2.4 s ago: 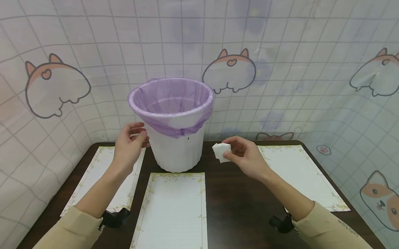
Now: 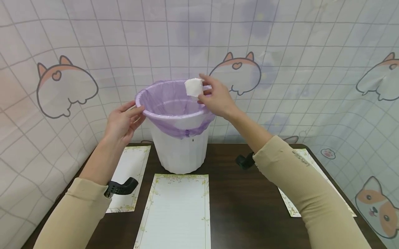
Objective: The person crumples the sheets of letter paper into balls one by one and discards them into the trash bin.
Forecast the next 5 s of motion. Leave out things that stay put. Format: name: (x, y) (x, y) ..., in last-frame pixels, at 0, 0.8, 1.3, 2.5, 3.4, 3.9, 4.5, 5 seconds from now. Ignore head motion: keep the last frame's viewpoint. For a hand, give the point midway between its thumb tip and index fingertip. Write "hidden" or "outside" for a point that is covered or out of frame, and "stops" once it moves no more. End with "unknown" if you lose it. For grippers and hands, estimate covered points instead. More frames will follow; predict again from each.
floral-bordered letter paper: (177, 212) (177, 212) (177, 212) (178, 211) (190, 214) (207, 214) (224, 211) (218, 207)
left hand: (143, 104) (142, 104) (141, 106) (163, 169) (169, 199) (175, 202) (183, 206) (184, 207)
right hand: (198, 88) (208, 92) (225, 109) (198, 180) (205, 196) (221, 198) (242, 196) (242, 193)

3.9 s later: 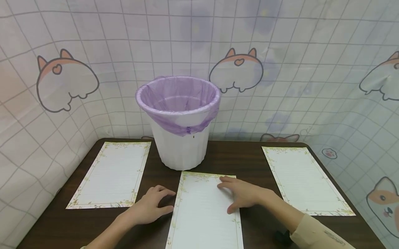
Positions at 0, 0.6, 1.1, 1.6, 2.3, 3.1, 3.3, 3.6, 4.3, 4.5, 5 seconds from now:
floral-bordered letter paper: (206, 211) (224, 209) (218, 204) (216, 202) (212, 199) (212, 191) (213, 191) (213, 193) (209, 201) (209, 202) (205, 204)
left hand: (175, 198) (183, 202) (184, 204) (183, 195) (173, 183) (171, 182) (171, 181) (172, 180) (177, 180) (179, 180) (183, 180)
right hand: (221, 195) (242, 193) (242, 191) (242, 191) (241, 175) (248, 167) (250, 166) (249, 171) (232, 181) (228, 184) (219, 187)

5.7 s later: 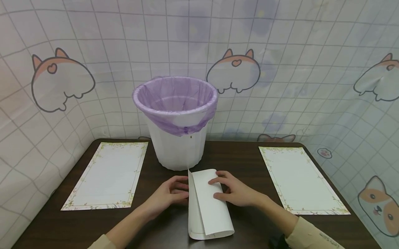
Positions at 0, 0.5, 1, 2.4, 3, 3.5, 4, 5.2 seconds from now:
floral-bordered letter paper: (208, 204) (210, 205) (211, 201) (208, 191) (209, 191) (207, 181) (211, 171) (211, 170)
left hand: (190, 183) (196, 182) (202, 183) (199, 176) (201, 175) (201, 173) (198, 168) (203, 168)
right hand: (211, 187) (208, 190) (212, 187) (212, 190) (210, 184) (211, 179) (214, 174) (213, 174)

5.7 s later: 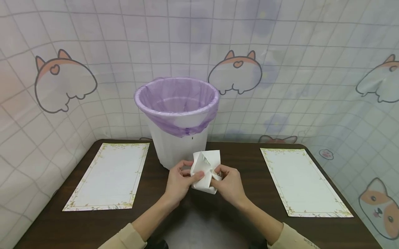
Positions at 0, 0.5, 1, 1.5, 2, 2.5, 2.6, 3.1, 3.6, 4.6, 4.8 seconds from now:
floral-bordered letter paper: (206, 171) (204, 168) (210, 170) (208, 172) (208, 173) (206, 170) (204, 169) (206, 171) (206, 176) stops
right hand: (209, 176) (208, 173) (212, 170) (211, 175) (212, 175) (209, 165) (209, 166) (211, 166) (212, 170) (207, 174) (206, 176)

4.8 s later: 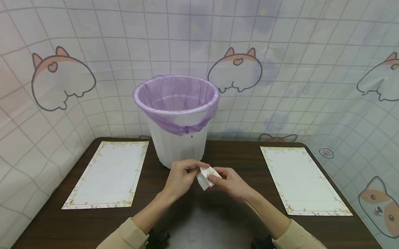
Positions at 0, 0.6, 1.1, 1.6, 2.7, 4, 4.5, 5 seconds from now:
floral-bordered letter paper: (208, 177) (204, 170) (202, 177) (204, 177) (208, 174) (211, 172) (211, 165) (213, 162)
left hand: (204, 165) (193, 158) (199, 170) (202, 173) (205, 171) (210, 166) (207, 161) (177, 138)
right hand: (205, 174) (205, 172) (203, 177) (206, 176) (205, 171) (211, 170) (210, 162) (214, 158)

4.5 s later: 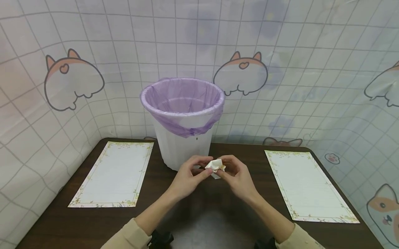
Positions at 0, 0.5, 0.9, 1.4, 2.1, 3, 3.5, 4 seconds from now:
floral-bordered letter paper: (215, 167) (218, 164) (221, 163) (226, 157) (231, 123) (190, 106) hidden hidden
left hand: (212, 163) (182, 139) (147, 112) (147, 103) (150, 104) (150, 104) (150, 104) (147, 110)
right hand: (215, 164) (219, 160) (222, 159) (227, 155) (233, 123) (202, 95) (213, 102) (228, 121)

